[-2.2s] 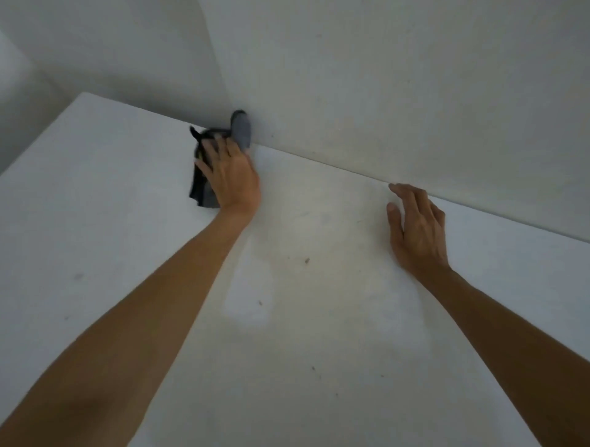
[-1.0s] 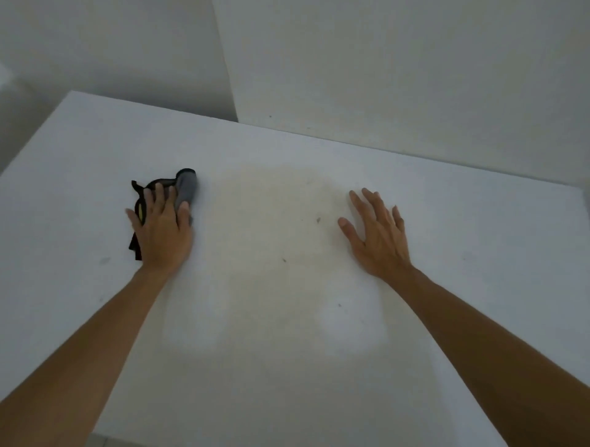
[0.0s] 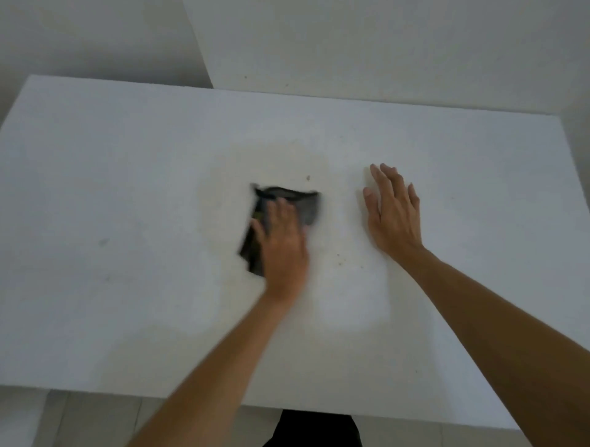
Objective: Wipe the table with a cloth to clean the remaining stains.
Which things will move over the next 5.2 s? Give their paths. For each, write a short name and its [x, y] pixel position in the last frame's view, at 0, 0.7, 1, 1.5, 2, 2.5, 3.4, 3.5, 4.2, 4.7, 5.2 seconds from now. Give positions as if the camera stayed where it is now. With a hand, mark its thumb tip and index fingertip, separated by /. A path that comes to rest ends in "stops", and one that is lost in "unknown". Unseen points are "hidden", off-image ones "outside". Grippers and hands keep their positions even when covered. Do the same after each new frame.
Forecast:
gray cleaning cloth with black trim: [277, 224] [128, 261] [281, 281] [78, 284] [339, 348] [268, 356] [401, 335] [397, 333] [324, 273] [261, 197] [399, 159]
left hand: [298, 226]/[285, 210] [145, 254]/[130, 238] [301, 282]/[293, 259] [66, 305]/[79, 289] [351, 349]/[332, 321] [293, 350]/[272, 331] [247, 296]/[243, 271] [247, 288]/[236, 257] [227, 283]/[222, 257] [224, 210]/[226, 188] [231, 154]/[239, 135]
right hand: [372, 190]/[378, 168] [366, 223]/[368, 199] [371, 238]/[372, 213] [401, 280]/[397, 250] [404, 284]/[402, 255] [432, 294]/[425, 262] [381, 337]/[387, 307] [381, 327]/[386, 309] [314, 263]/[313, 248] [236, 211]/[234, 185] [394, 156]/[400, 136]

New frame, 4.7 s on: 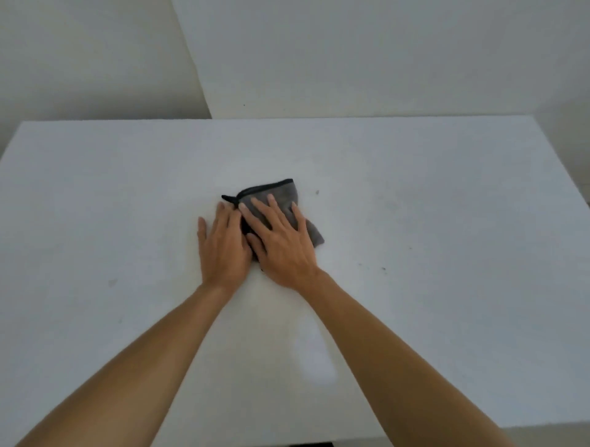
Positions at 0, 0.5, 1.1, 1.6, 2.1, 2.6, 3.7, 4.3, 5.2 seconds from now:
gray cleaning cloth with black trim: [275, 216] [401, 165] [409, 136] [364, 137] [365, 162] [384, 191] [448, 235] [483, 236] [472, 368]
left hand: [237, 233]/[236, 212] [238, 177]/[244, 159] [312, 154]/[307, 144] [330, 165]/[327, 146] [326, 161]/[331, 153] [323, 164]/[321, 153] [245, 280]/[261, 254] [295, 297]/[306, 271] [371, 318]/[364, 284]
right hand: [251, 232]/[246, 207] [397, 163]/[398, 144] [392, 132]/[395, 117] [351, 139]/[351, 121] [361, 184]/[352, 150] [401, 214]/[375, 187] [436, 256]/[432, 220] [480, 260]/[475, 218] [486, 403]/[460, 367]

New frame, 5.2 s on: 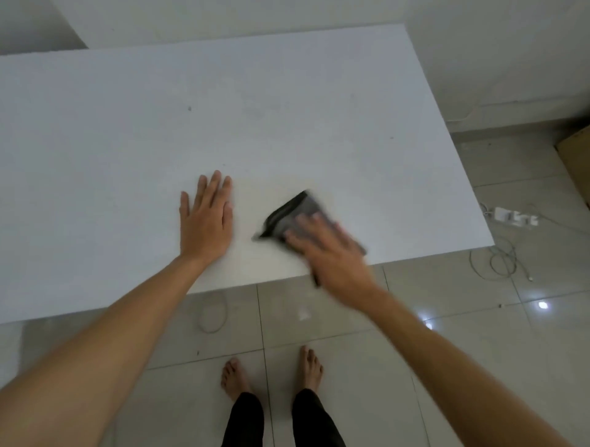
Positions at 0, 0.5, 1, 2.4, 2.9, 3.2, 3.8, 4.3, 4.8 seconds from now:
gray cleaning cloth with black trim: [306, 231] [309, 237] [368, 221] [377, 82] [341, 89] [420, 90] [438, 93] [299, 73] [417, 43]
left hand: [227, 203]/[224, 179] [250, 206]/[247, 185] [339, 179]/[338, 163] [262, 65]/[262, 59] [295, 64]/[296, 57] [311, 66]/[313, 59] [324, 87]/[324, 79] [266, 91]/[264, 85] [312, 74]/[303, 60]
right hand: [319, 257]/[294, 230] [327, 264]/[292, 237] [382, 243]/[351, 223] [374, 106]/[368, 72] [343, 115]/[329, 89] [415, 114]/[413, 80] [439, 124]/[432, 86] [291, 91]/[286, 63] [414, 48]/[420, 35]

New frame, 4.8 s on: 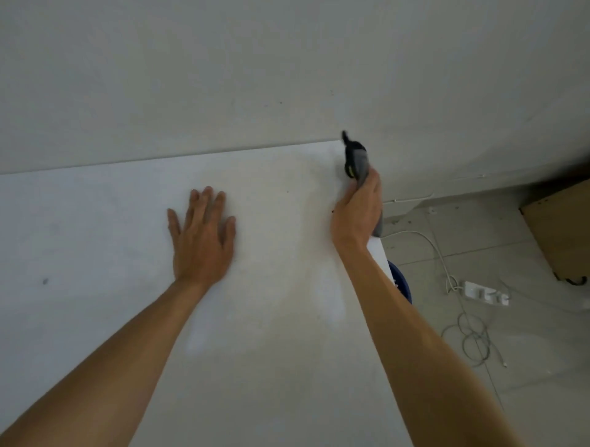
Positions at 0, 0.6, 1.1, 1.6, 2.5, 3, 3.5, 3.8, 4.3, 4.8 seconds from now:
gray cleaning cloth with black trim: [361, 180] [339, 155] [235, 175] [35, 257] [160, 222] [363, 232] [382, 279] [345, 339] [350, 267] outside
left hand: [229, 219]/[218, 197] [226, 219]/[225, 199] [179, 222]/[175, 195] [0, 291]/outside [88, 248]/[90, 222] [190, 290]/[194, 260] [275, 344]/[269, 310] [292, 357]/[282, 314] [274, 358]/[273, 324] outside
right hand: [358, 187]/[365, 170] [351, 173]/[340, 149] [251, 188]/[244, 152] [12, 257]/[12, 225] [147, 238]/[135, 199] [367, 226]/[371, 208] [384, 281]/[380, 254] [337, 352]/[315, 326] [345, 269]/[335, 247] outside

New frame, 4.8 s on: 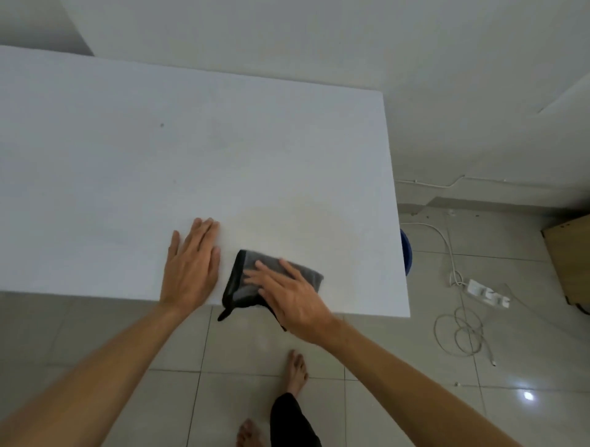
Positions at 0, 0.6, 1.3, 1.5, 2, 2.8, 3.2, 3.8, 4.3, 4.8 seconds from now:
gray cleaning cloth with black trim: [267, 283] [251, 322] [342, 294] [313, 274] [304, 219] [65, 192] [215, 115] [117, 104] outside outside
left hand: [213, 247]/[212, 226] [205, 274]/[202, 253] [287, 261]/[289, 242] [278, 248]/[281, 227] [202, 214]/[204, 199] [22, 148]/[27, 139] [11, 127]/[18, 119] [8, 115]/[17, 106] outside outside
right hand: [262, 287]/[249, 278] [250, 313]/[243, 304] [344, 295]/[331, 276] [331, 267]/[319, 269] [286, 226]/[297, 193] [49, 192]/[53, 172] [204, 114]/[221, 105] [105, 105]/[110, 92] outside outside

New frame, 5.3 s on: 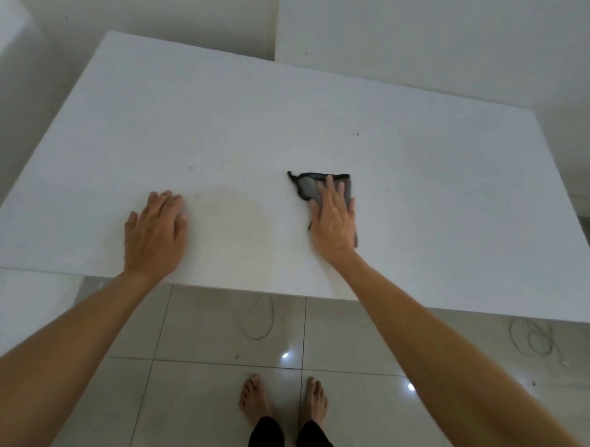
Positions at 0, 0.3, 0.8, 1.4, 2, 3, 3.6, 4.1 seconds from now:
gray cleaning cloth with black trim: [327, 201] [229, 250] [211, 252] [268, 174] [78, 241] [58, 71] [114, 22] [131, 36]
left hand: [176, 217]/[176, 201] [166, 221]/[168, 202] [157, 226]/[167, 199] [128, 231]/[135, 216] outside [0, 41]/[70, 95] [93, 20]/[106, 14] [110, 27]/[106, 39]
right hand: [317, 199]/[322, 181] [219, 258]/[213, 238] [206, 267]/[196, 245] [260, 176]/[266, 161] [87, 226]/[82, 217] [70, 66]/[62, 66] outside/[132, 30] [139, 5]/[149, 20]

